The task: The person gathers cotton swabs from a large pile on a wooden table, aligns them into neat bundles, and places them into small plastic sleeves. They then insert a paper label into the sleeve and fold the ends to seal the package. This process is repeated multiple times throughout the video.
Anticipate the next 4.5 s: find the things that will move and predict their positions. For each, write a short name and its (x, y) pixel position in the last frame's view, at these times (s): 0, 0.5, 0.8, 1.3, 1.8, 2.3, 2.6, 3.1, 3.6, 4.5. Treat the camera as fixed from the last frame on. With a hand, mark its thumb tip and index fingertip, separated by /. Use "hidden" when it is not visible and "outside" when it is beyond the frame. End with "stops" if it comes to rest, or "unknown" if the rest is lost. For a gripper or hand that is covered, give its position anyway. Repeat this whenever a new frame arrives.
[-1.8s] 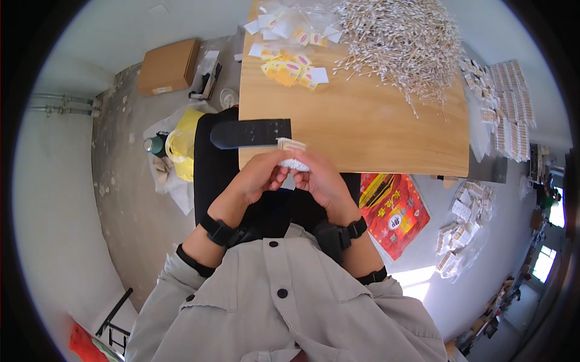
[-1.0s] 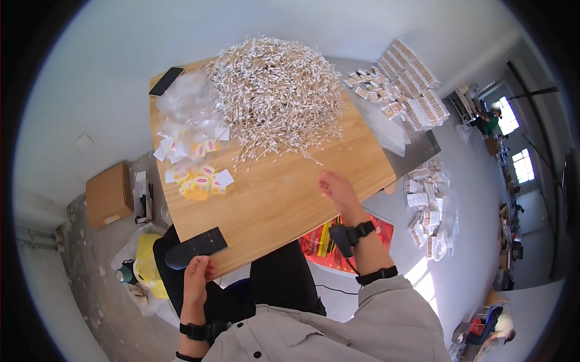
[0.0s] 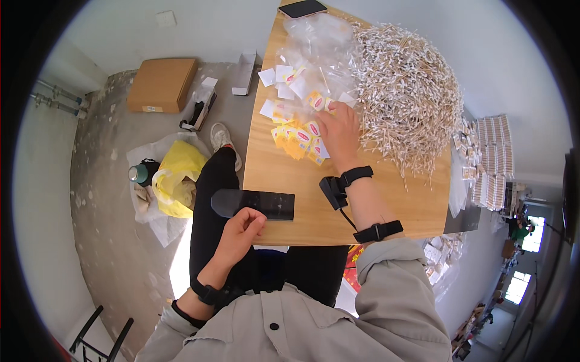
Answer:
clear plastic sleeve: (330, 105) (306, 181) (286, 218) (273, 230) (274, 229) (273, 231) (275, 236) (276, 239) (275, 244) (276, 251)
yellow paper label: (330, 106) (293, 178) (280, 217) (271, 227) (273, 230) (271, 230) (275, 235) (276, 238) (274, 239) hidden
left hand: (263, 217)/(264, 221) (277, 208)/(283, 200) (269, 206)/(270, 199) (275, 229)/(270, 206) (285, 240)/(275, 200) (284, 238)/(275, 202) (285, 245)/(280, 209) (284, 245)/(280, 210) (284, 250)/(279, 208) (277, 253)/(280, 214)
right hand: (323, 122)/(322, 114) (317, 194)/(317, 191) (288, 232)/(287, 223) (287, 228)/(286, 226) (281, 227)/(282, 227) (285, 222)/(283, 224) (286, 223)/(285, 221) (283, 229)/(280, 225) (281, 230)/(276, 230) (276, 235)/(274, 235)

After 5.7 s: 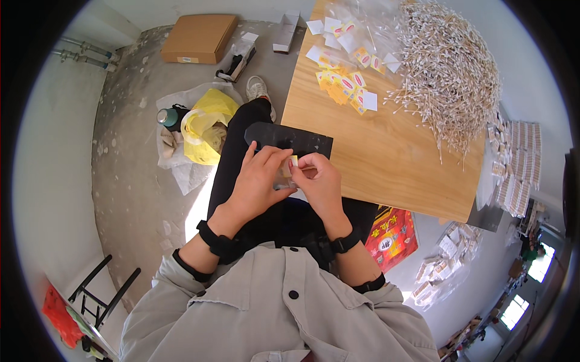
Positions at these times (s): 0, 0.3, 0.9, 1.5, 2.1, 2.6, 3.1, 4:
clear plastic sleeve: (285, 176) (278, 174) (278, 172) (277, 174) (273, 169) (271, 171) (269, 171) (240, 135)
yellow paper label: (291, 165) (285, 167) (283, 166) (279, 168) (282, 165) (283, 166) (297, 162) (326, 163)
left hand: (289, 188)/(291, 152) (281, 189)/(284, 152) (279, 188)/(282, 151) (279, 186)/(283, 154) (274, 183)/(276, 152) (272, 184)/(276, 153) (272, 187)/(273, 153) (237, 147)/(245, 118)
right hand: (292, 167)/(297, 167) (288, 168)/(291, 167) (286, 170)/(290, 169) (281, 174)/(286, 174) (287, 166)/(290, 164) (288, 163)/(290, 161) (307, 156)/(306, 157) (337, 158)/(332, 159)

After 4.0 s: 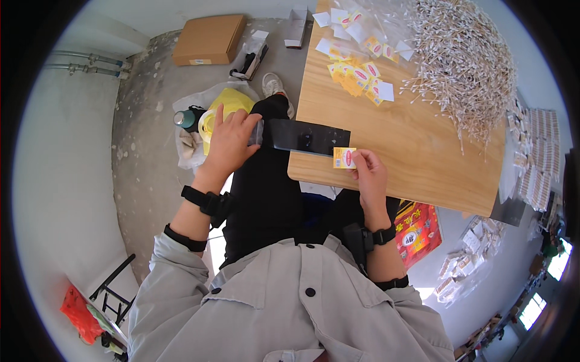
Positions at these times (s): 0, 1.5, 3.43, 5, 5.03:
clear plastic sleeve: (256, 133) (268, 134) (286, 134) stops
yellow paper label: (344, 157) (340, 159) (372, 97) hidden hidden
left hand: (254, 145)/(259, 116) (265, 148)/(274, 114) (356, 169)/(365, 139) (382, 149)/(393, 119) (380, 151)/(391, 120)
right hand: (355, 152)/(351, 153) (349, 153)/(347, 153) (384, 104)/(394, 93) (414, 131)/(410, 125) (416, 131)/(413, 124)

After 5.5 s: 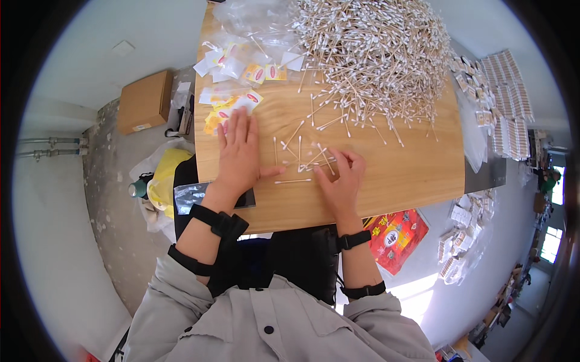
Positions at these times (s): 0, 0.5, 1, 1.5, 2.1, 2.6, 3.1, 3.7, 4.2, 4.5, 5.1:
bunch of cotton swabs: (310, 161) (314, 159) (307, 158) (292, 159) (302, 156) (303, 165) (304, 168) (293, 173) stops
left hand: (281, 170)/(256, 116) (297, 171)/(302, 142) (284, 186)/(275, 156) (268, 167)/(267, 164) (296, 190)/(284, 148) (309, 208)/(295, 166) (306, 206)/(296, 159) (297, 207)/(276, 156) (297, 207)/(268, 158) (296, 217)/(274, 165) (297, 215)/(267, 162)
right hand: (320, 167)/(333, 149) (335, 163)/(336, 155) (331, 154)/(334, 143) (314, 149)/(316, 145) (317, 154)/(322, 141) (311, 156)/(316, 143) (326, 146)/(327, 138) (305, 148)/(301, 143) (331, 152)/(324, 140) (311, 176)/(313, 169) (328, 161)/(328, 155)

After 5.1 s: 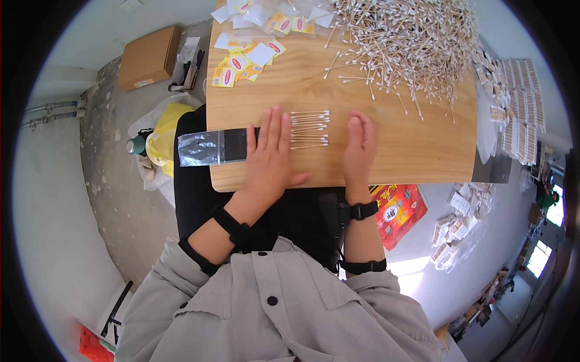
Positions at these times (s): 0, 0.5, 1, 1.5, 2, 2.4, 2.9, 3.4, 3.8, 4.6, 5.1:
clear plastic sleeve: (201, 148) (201, 148) (201, 148) (201, 148) (201, 148) (201, 148) (193, 147) (196, 145) (194, 144) (217, 143) (220, 145)
bunch of cotton swabs: (307, 129) (305, 128) (307, 126) (275, 139) (263, 141) (253, 142) (243, 144) (241, 143) (235, 144) (218, 146) (221, 145)
left hand: (308, 174)/(283, 114) (309, 160)/(279, 108) (307, 150)/(288, 102) (281, 171)/(262, 122) unknown
right hand: (348, 121)/(347, 114) (348, 114)/(335, 96) (356, 114)/(342, 95) (291, 128)/(288, 109) (285, 121)/(294, 99) (270, 117)/(269, 96) (271, 116)/(271, 95) (265, 114)/(268, 95) (258, 116)/(258, 96) (243, 117)/(243, 96) (236, 81)/(241, 65)

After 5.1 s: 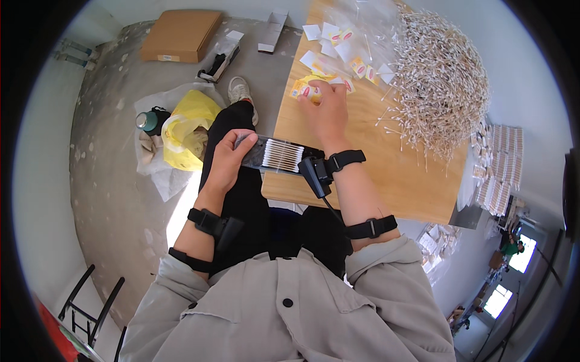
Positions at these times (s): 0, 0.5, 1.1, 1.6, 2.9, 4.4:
bunch of cotton swabs: (283, 156) (283, 156) (283, 156) (283, 156) (269, 152) (266, 153)
yellow paper label: (305, 91) (328, 107) (293, 156) (286, 157) (278, 156) (268, 155)
left hand: (252, 136)/(254, 134) (259, 140)/(259, 137) (261, 139)/(261, 137) (259, 135)/(261, 137) (254, 131)/(258, 140) (347, 181)/(358, 150)
right hand: (302, 99)/(311, 87) (327, 112)/(329, 103) (301, 159)/(310, 148) (304, 148)/(320, 136) (303, 148)/(308, 129) (376, 158)/(374, 153)

